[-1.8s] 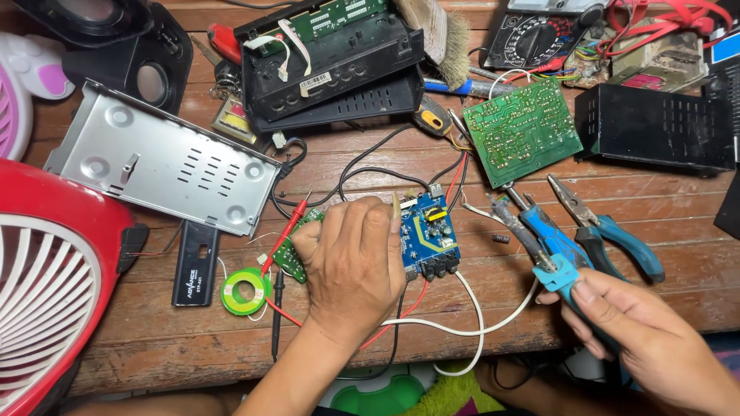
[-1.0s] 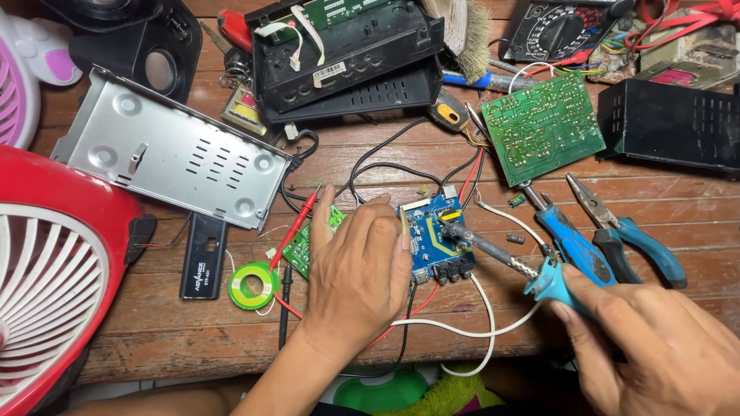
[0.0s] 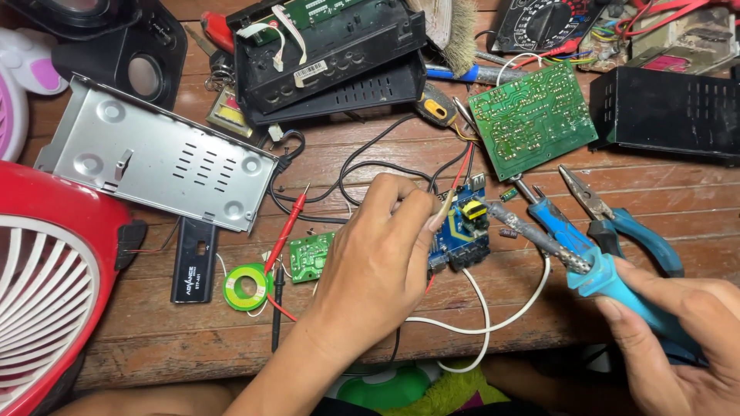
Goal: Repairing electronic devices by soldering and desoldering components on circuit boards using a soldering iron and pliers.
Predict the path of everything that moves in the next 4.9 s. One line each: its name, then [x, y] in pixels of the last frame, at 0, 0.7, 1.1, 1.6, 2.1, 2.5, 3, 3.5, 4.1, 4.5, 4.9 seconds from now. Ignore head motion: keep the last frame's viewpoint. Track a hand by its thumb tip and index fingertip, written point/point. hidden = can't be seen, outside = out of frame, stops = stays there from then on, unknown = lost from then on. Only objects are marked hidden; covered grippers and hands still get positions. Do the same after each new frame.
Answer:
blue-handled soldering iron: [594, 275] [556, 266] [550, 259] [542, 255] stops
right hand: [604, 298]/[618, 263] [572, 281]/[575, 260] [565, 274]/[569, 255] [556, 266]/[562, 254] [554, 263]/[559, 248] stops

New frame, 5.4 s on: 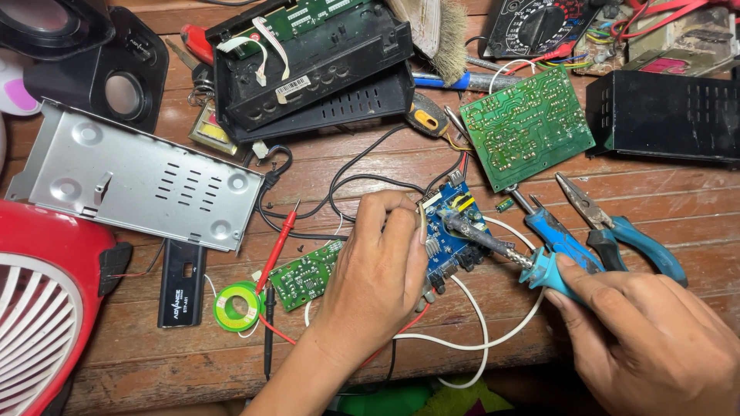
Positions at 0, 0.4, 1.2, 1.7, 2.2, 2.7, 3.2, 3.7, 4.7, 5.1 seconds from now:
right hand: [559, 286]/[564, 261] [554, 277]/[557, 258] [553, 286]/[556, 254] [554, 287]/[556, 256] [554, 290]/[556, 255] [551, 298]/[553, 258] [550, 293]/[551, 256] [550, 294]/[552, 256] [550, 297]/[552, 256] [554, 302]/[559, 256]

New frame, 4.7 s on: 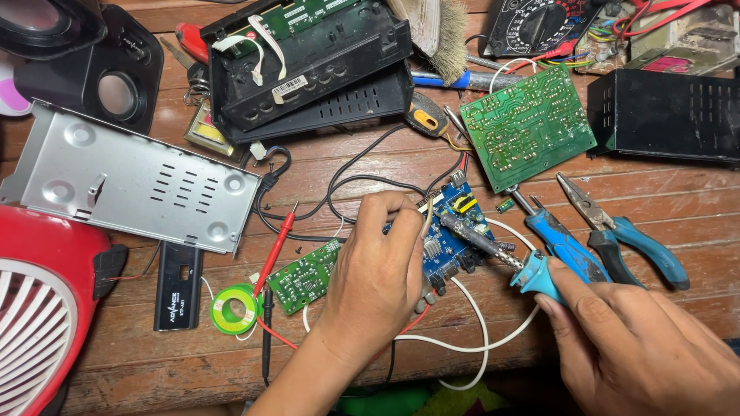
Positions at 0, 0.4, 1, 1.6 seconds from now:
blue-handled soldering iron: [532, 275] [536, 276] [582, 271] [619, 259]
left hand: [416, 230]/[415, 230] [418, 227]/[415, 232] [397, 218]/[403, 225] [396, 196]/[393, 217]
right hand: [551, 298]/[553, 257] [555, 303]/[560, 257] [598, 289]/[602, 260] [621, 296]/[617, 289]

